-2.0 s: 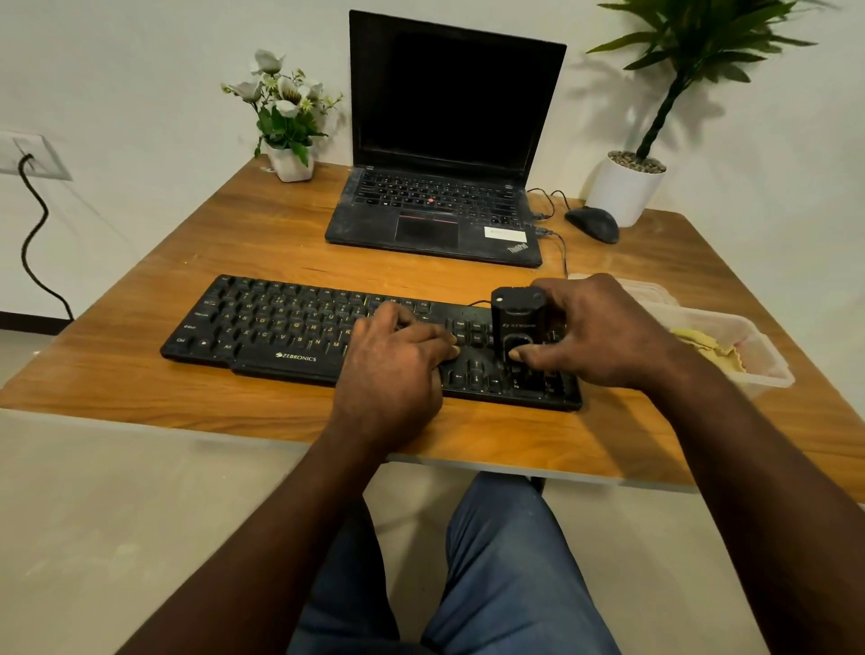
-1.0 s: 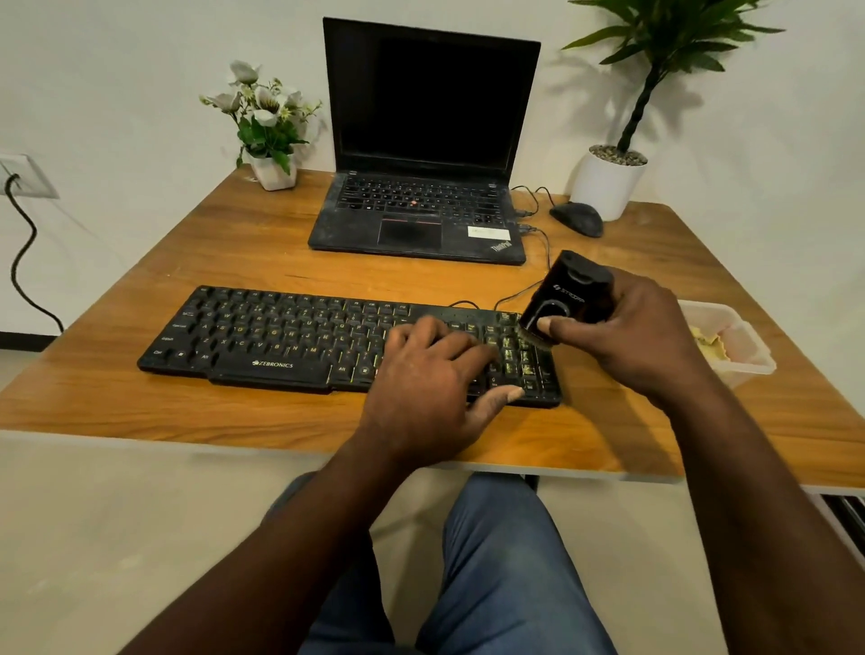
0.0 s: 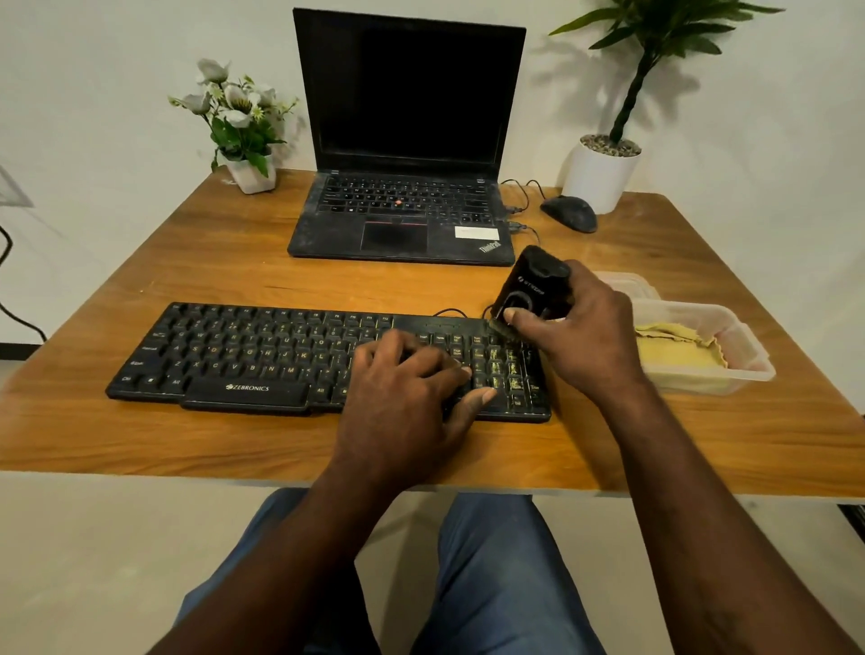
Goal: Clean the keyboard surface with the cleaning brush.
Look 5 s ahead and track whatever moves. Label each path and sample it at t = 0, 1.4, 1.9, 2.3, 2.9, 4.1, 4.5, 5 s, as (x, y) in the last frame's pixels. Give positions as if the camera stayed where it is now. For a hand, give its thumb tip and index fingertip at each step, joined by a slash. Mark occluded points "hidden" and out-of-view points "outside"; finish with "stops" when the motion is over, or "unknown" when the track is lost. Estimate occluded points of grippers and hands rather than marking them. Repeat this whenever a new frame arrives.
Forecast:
black cleaning brush: (530, 292) (481, 260) (474, 262) (480, 261) (492, 253) (480, 265) (489, 259) (493, 263)
black Zebronics keyboard: (328, 359) (310, 350) (317, 352) stops
left hand: (487, 390)/(464, 374) (460, 298)/(447, 305) (459, 296)/(452, 306) (458, 295)/(451, 305) (455, 296)/(451, 307) (453, 302)/(448, 310) (450, 301)/(448, 311) (459, 300)/(454, 309)
right hand: (515, 308)/(541, 269) (481, 272)/(492, 225) (477, 281)/(489, 226) (480, 277)/(488, 248) (486, 274)/(500, 243) (479, 285)/(485, 254) (486, 277)/(497, 245) (492, 280)/(500, 251)

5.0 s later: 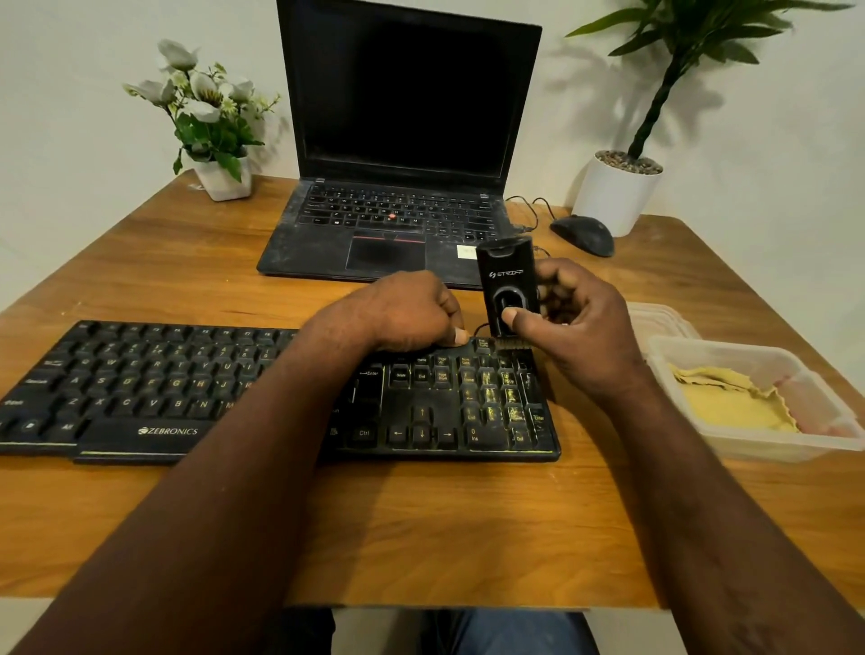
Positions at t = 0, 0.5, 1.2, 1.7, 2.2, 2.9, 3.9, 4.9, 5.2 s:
black cleaning brush: (510, 289) (509, 291) (513, 285) (522, 282) (536, 292) (540, 297) (512, 309) (515, 312) (516, 293)
black Zebronics keyboard: (286, 390) (281, 387) (283, 388) (271, 381) (268, 379) stops
left hand: (465, 333)/(459, 344) (458, 328)/(457, 338) (456, 329)/(457, 337) (443, 318)/(446, 326) (441, 313)/(443, 314) (442, 309)/(441, 307) stops
right hand: (508, 310)/(518, 274) (510, 312)/(519, 274) (513, 307)/(524, 263) (516, 308)/(534, 270) (528, 315)/(544, 283) (529, 320)/(544, 290) (507, 338)/(519, 285) (515, 339)/(517, 300) (507, 322)/(528, 273)

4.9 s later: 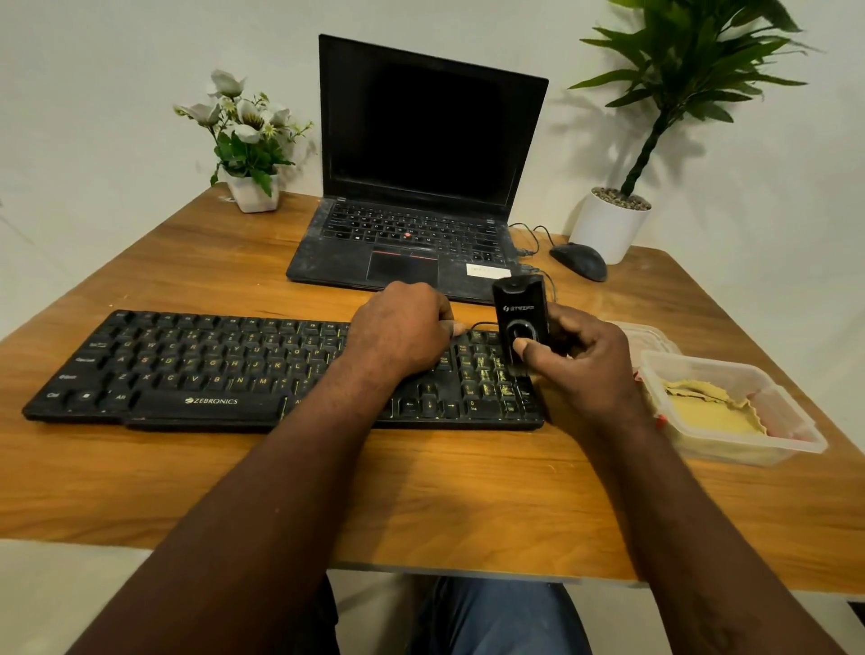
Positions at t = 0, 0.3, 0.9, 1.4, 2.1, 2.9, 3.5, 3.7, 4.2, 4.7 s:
black cleaning brush: (522, 321) (524, 305) (534, 306) (522, 308) (509, 303) (493, 306) (477, 302) (468, 312) (475, 317) (484, 330)
left hand: (462, 318)/(449, 321) (460, 317)/(449, 320) (459, 323)/(448, 317) (451, 322)/(440, 327) (447, 325)/(438, 330) (443, 327)/(434, 329) (444, 325)/(436, 325) (443, 328)/(437, 327) stops
right hand: (521, 345)/(524, 311) (515, 330)/(534, 289) (528, 324)/(540, 296) (517, 327)/(531, 299) (500, 319)/(514, 287) (485, 329)/(509, 310) (467, 322)/(491, 297) (467, 331)/(487, 308) (472, 345)/(490, 319) (480, 358)/(499, 331)

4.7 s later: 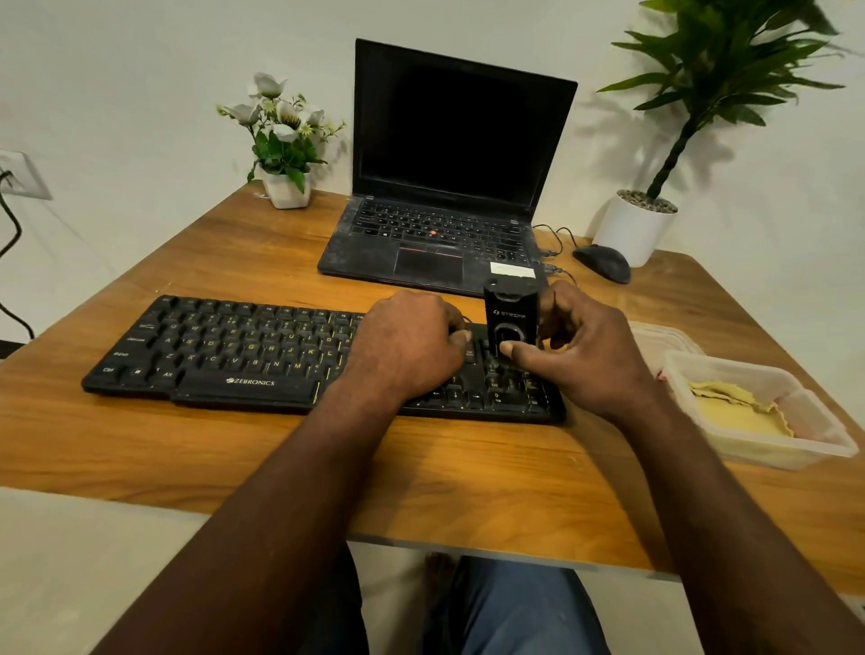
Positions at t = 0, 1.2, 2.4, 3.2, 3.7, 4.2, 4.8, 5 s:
black cleaning brush: (512, 324) (520, 312) (518, 319) (504, 310) (522, 363) (534, 314) (528, 310) (528, 339)
left hand: (470, 324)/(462, 326) (470, 324)/(464, 326) (471, 326)/(463, 327) (468, 327)/(464, 325) (463, 326)/(463, 325) (469, 334)/(482, 324) stops
right hand: (508, 351)/(526, 325) (513, 342)/(535, 319) (515, 347)/(529, 319) (499, 338)/(518, 311) (525, 394)/(526, 354) (528, 339)/(546, 313) (518, 338)/(536, 314) (526, 367)/(535, 339)

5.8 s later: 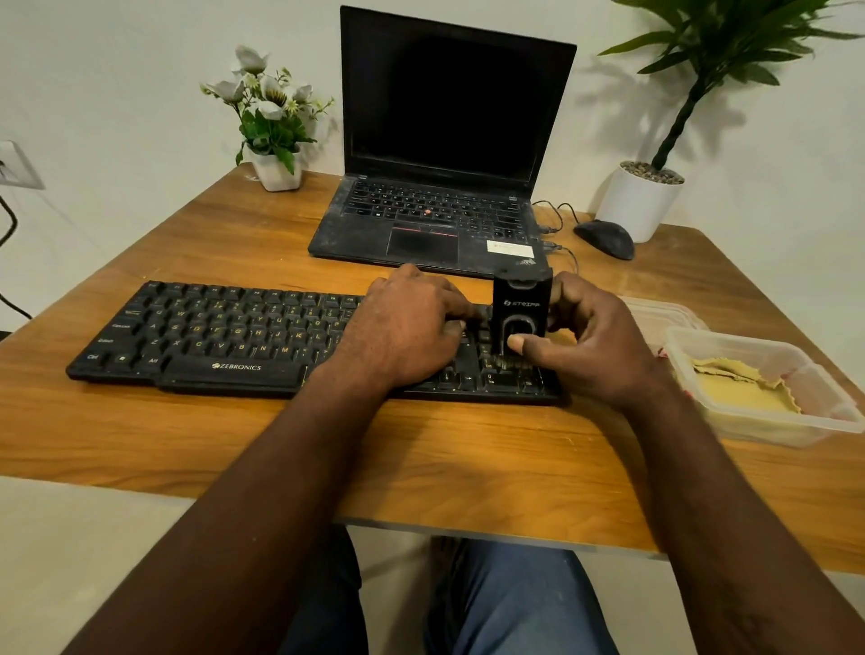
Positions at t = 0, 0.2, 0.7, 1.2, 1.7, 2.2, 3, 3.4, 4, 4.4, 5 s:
black cleaning brush: (520, 313) (537, 298) (532, 298) (532, 314) (542, 311) (550, 300) (556, 311) (545, 316) (554, 323) (551, 325) (570, 344)
right hand: (516, 343)/(524, 310) (528, 327)/(546, 299) (525, 322)/(545, 300) (528, 335)/(544, 318) (539, 329)/(552, 314) (539, 331)/(558, 307) (541, 337)/(564, 313) (532, 342)/(555, 320) (542, 346)/(564, 325) (537, 353)/(559, 328) (552, 369)/(574, 333)

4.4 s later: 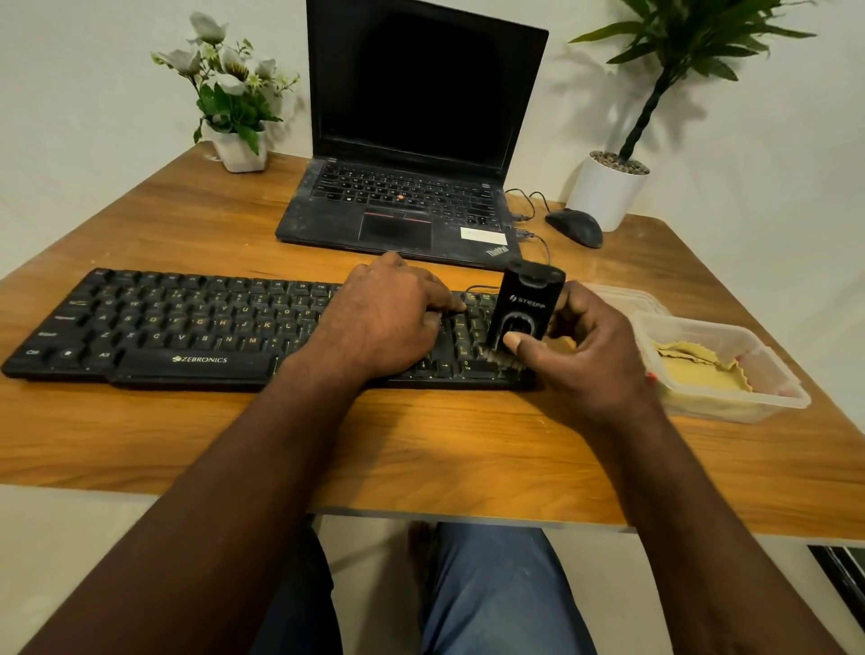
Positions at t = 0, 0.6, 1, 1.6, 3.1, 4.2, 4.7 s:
black cleaning brush: (523, 311) (541, 329) (538, 319) (531, 338) (494, 300) (570, 345) (499, 349)
left hand: (436, 304)/(465, 292) (435, 303)/(466, 292) (436, 304)/(465, 291) (437, 302)/(465, 292) (437, 304)/(464, 292) (424, 315)/(439, 298) (407, 377)/(394, 324)
right hand: (510, 338)/(530, 314) (524, 354)/(545, 318) (522, 350)/(545, 321) (524, 359)/(538, 341) (488, 327)/(504, 304) (543, 364)/(583, 347) (473, 372)/(508, 359)

